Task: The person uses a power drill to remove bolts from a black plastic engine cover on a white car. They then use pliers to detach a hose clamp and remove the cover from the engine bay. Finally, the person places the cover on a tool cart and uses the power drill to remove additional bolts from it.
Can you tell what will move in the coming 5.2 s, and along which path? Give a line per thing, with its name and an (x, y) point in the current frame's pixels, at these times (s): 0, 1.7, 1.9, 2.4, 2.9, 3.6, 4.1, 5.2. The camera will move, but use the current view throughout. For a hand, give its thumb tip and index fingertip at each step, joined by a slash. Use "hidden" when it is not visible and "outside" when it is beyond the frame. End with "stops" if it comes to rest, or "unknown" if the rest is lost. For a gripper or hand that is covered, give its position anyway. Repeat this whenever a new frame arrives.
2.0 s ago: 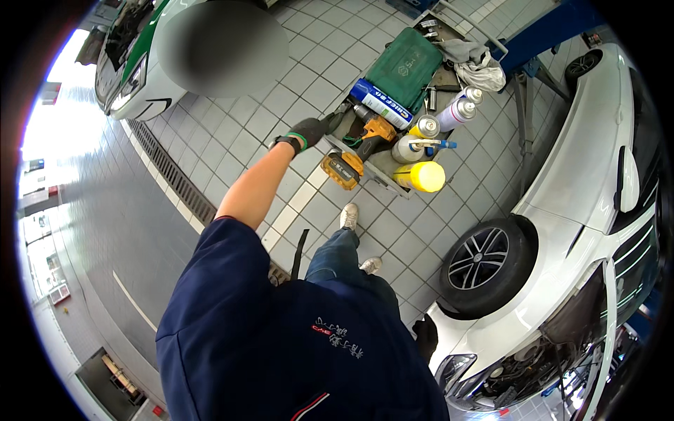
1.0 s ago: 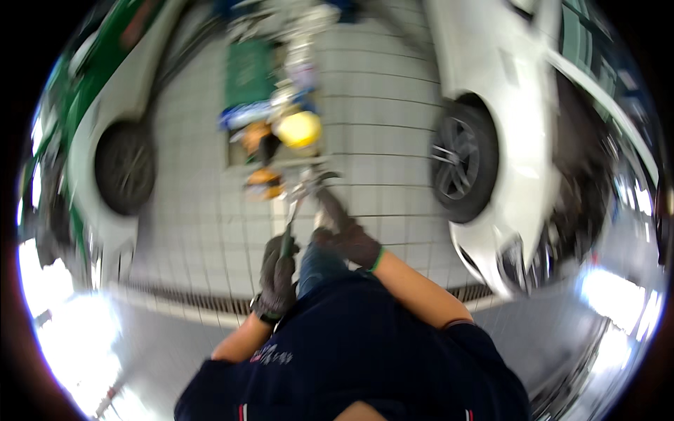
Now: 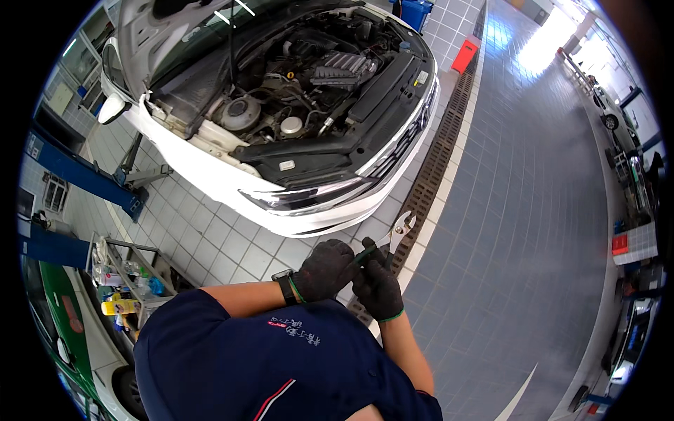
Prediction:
green-handled slip-joint pliers: (385, 242) (378, 36) (366, 44) stops
left hand: (359, 266)/(353, 265) (368, 27)/(367, 26) (350, 42)/(351, 39) (353, 47)/(351, 48) (354, 45)/(350, 47) (353, 46)/(350, 51) stops
right hand: (376, 259)/(366, 241) (379, 27)/(369, 30) (369, 32)/(360, 35) (368, 46)/(358, 44) (372, 47)/(366, 46) (378, 46)/(367, 47) (372, 26)/(359, 31) (372, 39)/(363, 31)

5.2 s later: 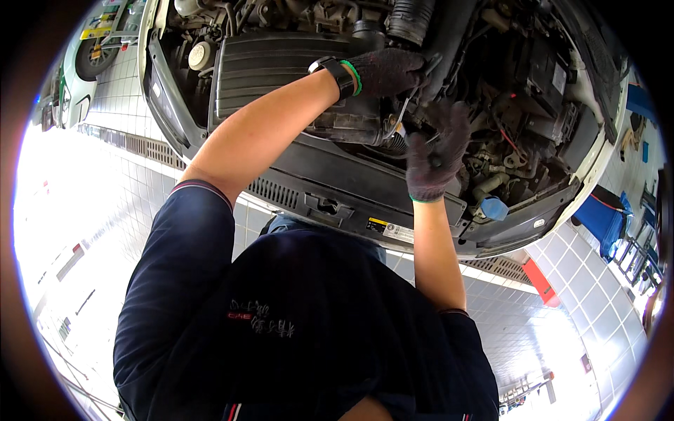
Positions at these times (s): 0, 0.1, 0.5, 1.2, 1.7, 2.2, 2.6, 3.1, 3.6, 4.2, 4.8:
green-handled slip-joint pliers: (408, 114) (409, 118) (408, 117) (403, 113) (407, 108) (411, 105) (418, 114) (413, 111) (400, 120) (396, 112) (390, 114)
black ribbed plastic engine cover (air filter housing): (298, 81) (298, 81) (298, 81) (298, 81) (298, 81) (298, 81) (298, 81) (298, 81) (302, 82) (308, 89) (312, 91)
left hand: (423, 82)/(419, 79) (415, 82)/(417, 78) (415, 76)/(417, 72) (412, 82)/(412, 78) (425, 85)/(437, 77) (381, 110)/(386, 93) (346, 175)/(358, 155) (244, 109)/(198, 92) (236, 104)/(223, 97) (240, 114)/(212, 95) (243, 121)/(216, 93)
right hand: (410, 134)/(459, 105) (437, 130)/(479, 96) (414, 121)/(461, 76) (396, 151)/(408, 91) (410, 116)/(462, 46) (420, 90)/(440, 41) (434, 115)/(449, 70) (429, 103)/(430, 62) (419, 138)/(408, 102) (424, 114)/(420, 78) (415, 120)/(406, 93)

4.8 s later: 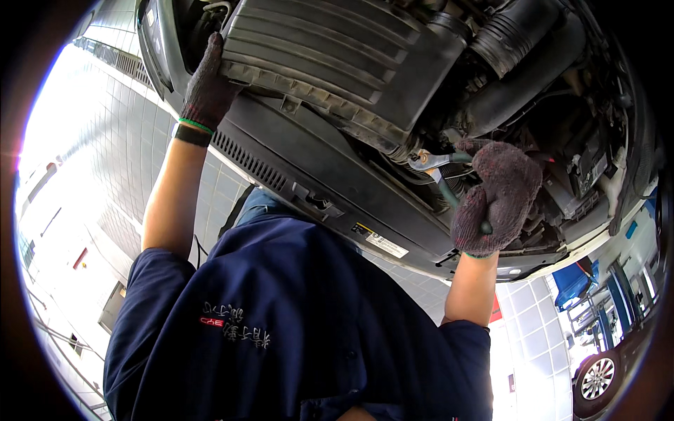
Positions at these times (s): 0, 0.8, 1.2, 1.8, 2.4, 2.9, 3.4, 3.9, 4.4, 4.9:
green-handled slip-joint pliers: (447, 168) (430, 184) (446, 181) (445, 220) (402, 212) (409, 194) (404, 195) (407, 188) (411, 196) (411, 187)
left hand: (244, 76)/(219, 35) (246, 77)/(222, 36) (243, 75)/(217, 33) (223, 61)/(215, 42) (391, 236)/(387, 240) (404, 213)/(401, 221) (398, 205)/(400, 222) (405, 205)/(407, 220) (408, 219)/(406, 232) (410, 212)/(415, 220)
right hand: (469, 185)/(482, 162) (443, 217)/(443, 216) (443, 207)/(441, 201) (454, 272)/(468, 265) (448, 236)/(457, 223) (448, 216)/(450, 200) (423, 231)/(425, 214) (458, 198)/(414, 194) (441, 207)/(409, 207) (433, 192)/(398, 197)

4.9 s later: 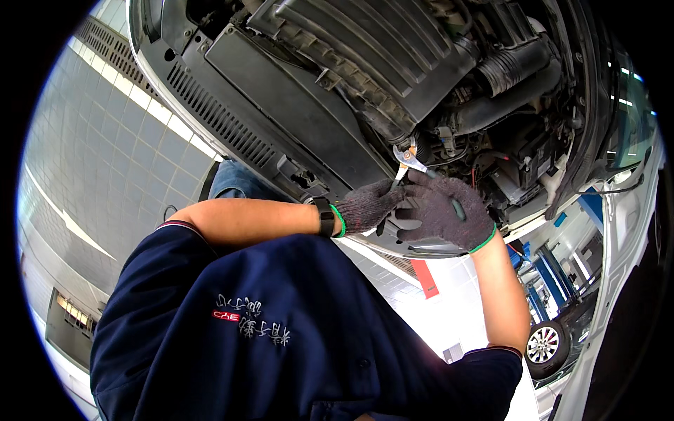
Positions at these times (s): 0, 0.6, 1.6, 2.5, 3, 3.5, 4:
green-handled slip-joint pliers: (412, 171) (411, 178) (414, 176) (396, 182) (399, 186) (396, 180) (395, 181)
left hand: (407, 193)/(403, 200) (418, 204)/(405, 211) (411, 204)/(405, 200) (427, 241)/(394, 199) (424, 244)/(397, 208) (411, 237)/(402, 215) (399, 237)/(398, 215)
right hand: (444, 177)/(406, 179) (442, 188)/(392, 189) (433, 178)/(390, 181) (395, 198)/(380, 174) (396, 205)/(383, 181) (382, 195)/(381, 172) (378, 191)/(373, 184)

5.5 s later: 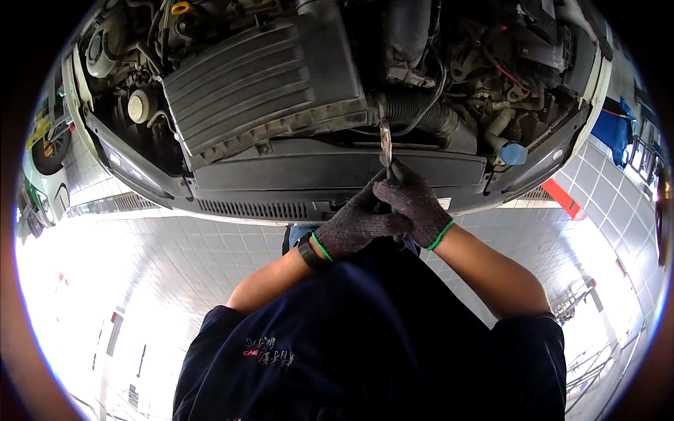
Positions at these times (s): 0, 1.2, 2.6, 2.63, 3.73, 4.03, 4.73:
green-handled slip-joint pliers: (386, 158) (379, 156) (429, 121) (434, 116) (443, 193) (426, 175) (429, 179)
black ribbed plastic engine cover (air filter housing): (269, 91) (269, 91) (264, 93) (264, 95) (263, 126) (254, 123) (260, 141)
left hand: (406, 223)/(410, 189) (380, 221)/(387, 194) (174, 99)/(175, 88) (173, 103)/(171, 90) (160, 177)/(150, 149) (162, 171)/(150, 144) (178, 222)/(145, 183)
right hand: (378, 186)/(377, 180) (361, 179)/(363, 172) (432, 151)/(429, 134) (432, 146)/(430, 129) (448, 199)/(452, 181) (426, 184)/(431, 154) (386, 137)/(372, 95)

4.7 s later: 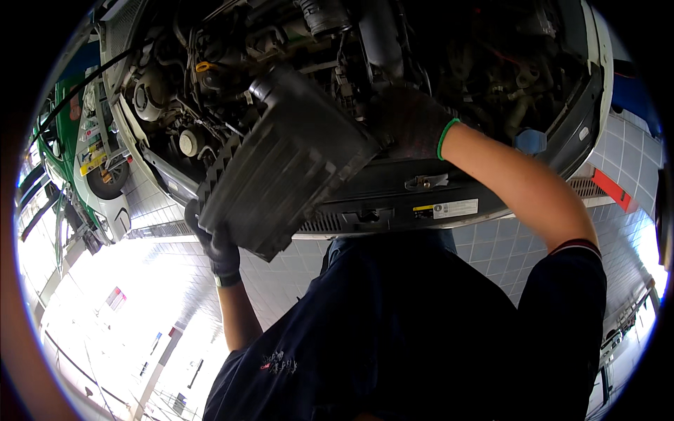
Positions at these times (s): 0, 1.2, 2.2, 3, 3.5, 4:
black ribbed plastic engine cover (air filter housing): (282, 163) (284, 158) (291, 167) (286, 158) (271, 155) (296, 196)
left hand: (218, 227)/(195, 200) (285, 87)/(284, 67) (261, 118)/(255, 89) (275, 91)/(279, 71) (295, 56)/(303, 48) (256, 143)/(259, 131)
right hand: (388, 145)/(368, 111) (373, 150)/(362, 138) (384, 162)/(352, 131) (380, 154)/(362, 132) (378, 153)/(354, 131) (390, 159)/(365, 137)

